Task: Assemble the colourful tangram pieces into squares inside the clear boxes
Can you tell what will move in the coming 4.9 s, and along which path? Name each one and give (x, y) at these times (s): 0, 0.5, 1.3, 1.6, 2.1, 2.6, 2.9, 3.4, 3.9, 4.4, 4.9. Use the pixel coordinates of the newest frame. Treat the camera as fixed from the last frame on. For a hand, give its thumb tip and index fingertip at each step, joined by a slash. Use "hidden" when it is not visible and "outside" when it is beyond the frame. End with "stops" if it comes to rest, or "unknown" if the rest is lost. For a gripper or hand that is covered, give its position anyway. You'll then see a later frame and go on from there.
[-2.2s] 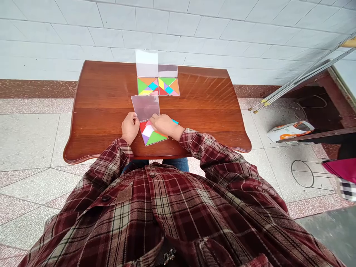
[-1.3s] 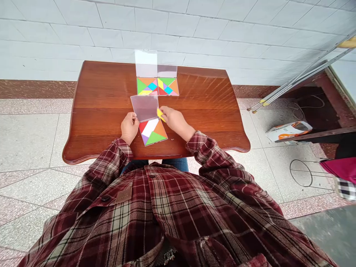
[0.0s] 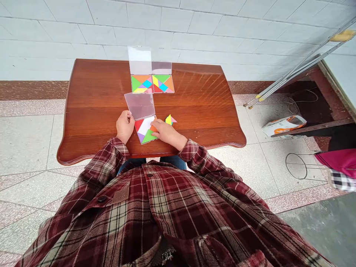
large green triangle piece: (149, 136) (148, 137) (181, 119) stops
large orange triangle piece: (154, 128) (154, 128) (154, 128) (154, 128) (152, 126) (171, 118) (183, 121) stops
small purple triangle piece: (141, 137) (141, 137) (141, 137) (141, 137) (141, 137) (141, 137) (141, 137) (141, 131) (143, 132) (168, 127) (185, 123)
right hand: (153, 134)/(150, 127) (152, 140)/(144, 131) (185, 116)/(184, 117) (178, 118)/(176, 116) (152, 127)/(156, 119) (176, 117)/(173, 113) (188, 120)/(188, 118) (140, 133)/(142, 126) (145, 133)/(144, 131) (184, 120)/(185, 120) (143, 126)/(144, 121)

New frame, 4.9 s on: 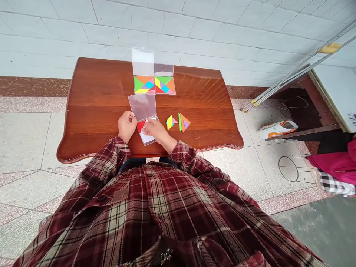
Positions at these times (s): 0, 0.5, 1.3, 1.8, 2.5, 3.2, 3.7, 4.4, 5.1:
red triangle piece: (140, 125) (141, 124) (141, 127) (142, 129) (146, 128) (149, 129) (151, 130) (152, 129) (155, 133)
right hand: (144, 126)/(146, 121) (142, 122)/(145, 122) (145, 132)/(141, 126) (142, 128)/(139, 125) (148, 132)/(144, 125) (149, 133)/(148, 127) (151, 135)/(151, 127) (152, 132)/(152, 128) (154, 138)/(154, 133)

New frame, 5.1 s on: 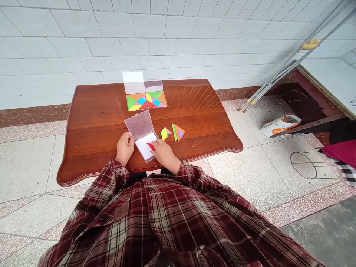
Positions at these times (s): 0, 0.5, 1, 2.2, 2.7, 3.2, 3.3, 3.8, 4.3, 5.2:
small purple triangle piece: (181, 133) (181, 133) (181, 133) (181, 133) (182, 133) (183, 132) (184, 133) (190, 130) (188, 130) (185, 136)
red triangle piece: (151, 146) (149, 143) (151, 138) stops
right hand: (152, 151)/(152, 146) (154, 146)/(153, 146) (158, 140)/(157, 141) (169, 138)/(167, 137) (177, 135)/(183, 129) (178, 135)/(184, 130) (179, 135)/(184, 129) (186, 131)/(186, 130) (184, 132)/(184, 128) (181, 127)/(180, 123)

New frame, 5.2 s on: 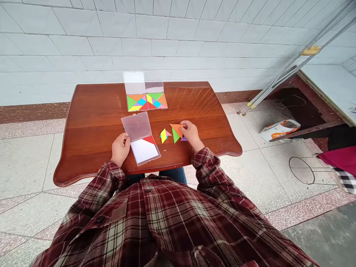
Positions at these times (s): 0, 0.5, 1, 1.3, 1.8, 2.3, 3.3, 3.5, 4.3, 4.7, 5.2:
large orange triangle piece: (178, 129) (177, 126) (163, 135) (148, 153) (148, 157) stops
right hand: (180, 129)/(180, 125) (181, 126)/(181, 126) (170, 134)/(168, 134) (150, 148)/(150, 150) (149, 150)/(149, 152) (150, 152)/(146, 148) (174, 138)/(178, 130) (176, 137)/(179, 132) (181, 132)/(183, 133) (181, 133)/(184, 134) (182, 135)/(183, 136)

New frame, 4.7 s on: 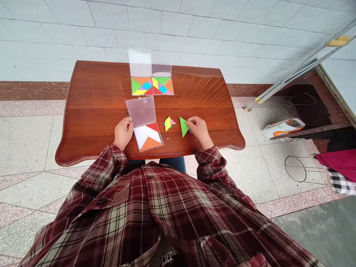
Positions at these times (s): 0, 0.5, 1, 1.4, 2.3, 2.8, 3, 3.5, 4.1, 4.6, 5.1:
large green triangle piece: (184, 127) (184, 127) (183, 128) (184, 128) (176, 126) (162, 129) (162, 129) (148, 133) (140, 138) stops
right hand: (185, 121)/(188, 123) (186, 124)/(187, 125) (187, 126)/(187, 126) (187, 124)/(188, 125) (179, 123)/(181, 123) (165, 127)/(166, 126) (165, 127)/(166, 126) (152, 131)/(151, 129) (145, 136)/(143, 136) (151, 133)/(147, 133) (178, 125)/(175, 123)

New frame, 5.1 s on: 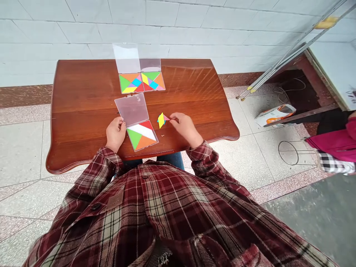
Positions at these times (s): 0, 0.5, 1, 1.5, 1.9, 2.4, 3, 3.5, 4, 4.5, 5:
yellow parallelogram piece: (161, 120) (161, 120) (161, 120) (158, 117) (159, 119) (156, 122) (150, 133) stops
right hand: (171, 122)/(168, 120) (178, 125)/(182, 119) (171, 122)/(172, 119) (160, 122)/(162, 114) (161, 122)/(161, 118) (160, 123)/(160, 123) (153, 135)/(150, 128) (154, 137)/(150, 130) (151, 140)/(150, 131) (155, 137)/(151, 132) (152, 136)/(148, 132)

